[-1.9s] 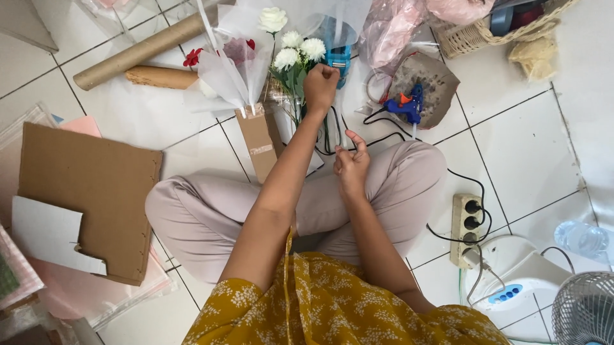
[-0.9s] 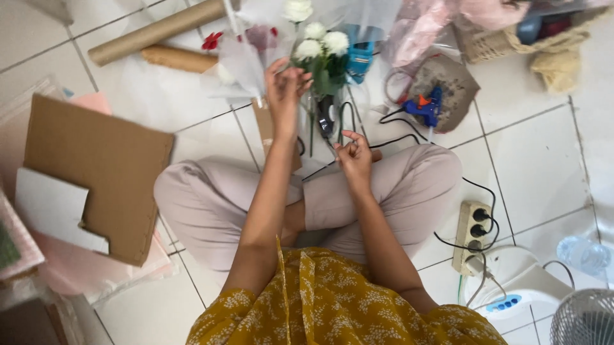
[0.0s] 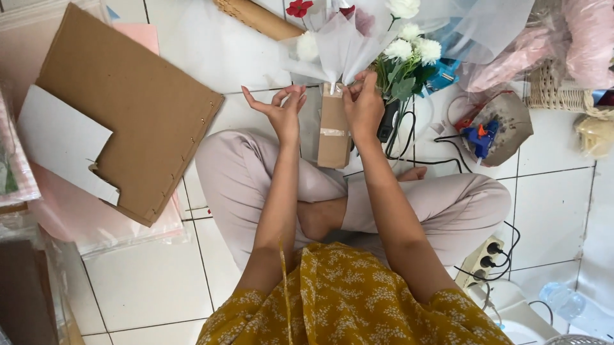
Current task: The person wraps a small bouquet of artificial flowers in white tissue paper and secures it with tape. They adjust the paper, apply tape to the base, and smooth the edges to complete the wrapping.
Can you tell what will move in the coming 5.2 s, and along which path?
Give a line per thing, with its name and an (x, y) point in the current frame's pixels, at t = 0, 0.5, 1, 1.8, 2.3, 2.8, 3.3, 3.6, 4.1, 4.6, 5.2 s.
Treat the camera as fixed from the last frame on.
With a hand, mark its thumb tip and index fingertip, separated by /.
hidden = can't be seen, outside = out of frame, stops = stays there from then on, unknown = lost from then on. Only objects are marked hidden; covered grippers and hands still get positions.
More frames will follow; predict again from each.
artificial flower bouquet with white tissue and cardboard base: (335, 79) (331, 81) (331, 79) (328, 74) (330, 70) (332, 72) (335, 73) (335, 72) (335, 70) (351, 74) (354, 73)
strip of clear tape: (323, 89) (318, 91) (315, 91) (305, 88) (305, 83) (310, 85) (304, 86) (298, 86) (301, 87) (337, 93) (351, 93)
left hand: (297, 90)/(245, 88) (290, 88)/(253, 77) (292, 89)/(260, 74) (296, 87)/(259, 78) (305, 81)/(265, 76) (308, 83)/(270, 74) (317, 89)/(268, 76) (316, 90)/(277, 80) (306, 87)/(285, 81) (333, 88)/(324, 82) (335, 87)/(331, 89)
right hand: (347, 91)/(358, 80) (338, 88)/(354, 83) (313, 123)/(319, 101) (315, 123)/(315, 99) (320, 122)/(324, 98) (321, 120)/(331, 90) (325, 120)/(337, 91) (330, 119)/(335, 94) (340, 114)/(348, 90) (325, 116)/(369, 90) (338, 116)/(378, 90)

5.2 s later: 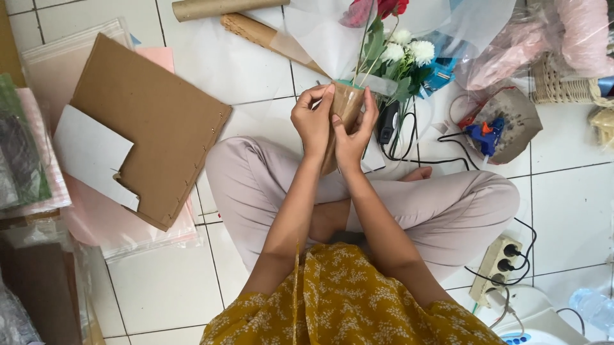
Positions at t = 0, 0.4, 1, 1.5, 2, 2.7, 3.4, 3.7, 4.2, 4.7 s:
artificial flower bouquet with white tissue and cardboard base: (351, 77) (347, 77) (333, 82) (336, 83) (337, 84) (331, 83) (336, 82) stops
left hand: (330, 90)/(327, 91) (330, 92)/(328, 91) (326, 107)/(313, 93) (326, 110)/(318, 88) (320, 99)/(313, 75) (335, 112)/(312, 92) (334, 110)/(328, 90) (333, 111)/(326, 90) (325, 107)/(324, 84) (323, 108)/(329, 91)
right hand: (335, 116)/(371, 90) (343, 116)/(365, 92) (335, 111)/(355, 92) (338, 110)/(357, 95) (343, 115)/(362, 97) (343, 113)/(352, 98) (343, 85)/(351, 80) (347, 91)/(350, 89) (348, 89)/(351, 94) (347, 94)/(359, 89)

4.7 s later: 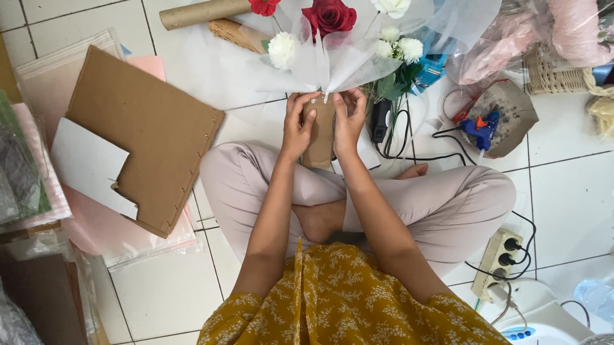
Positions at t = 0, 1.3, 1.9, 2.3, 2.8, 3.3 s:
artificial flower bouquet with white tissue and cardboard base: (324, 80) (290, 74) (245, 75) (227, 81) (228, 80) (198, 71)
orange-brown paper roll: (248, 38) (248, 38) (248, 38) (248, 38) (291, 49) (274, 61)
left hand: (314, 109)/(318, 93) (304, 112)/(301, 95) (295, 118)/(281, 95) (279, 122)/(264, 100) (315, 124)/(305, 96) (270, 122)/(274, 104)
right hand: (336, 94)/(349, 88) (319, 129)/(331, 104) (340, 122)/(349, 108) (345, 112)/(347, 94) (351, 83)/(358, 59) (326, 109)/(333, 84)

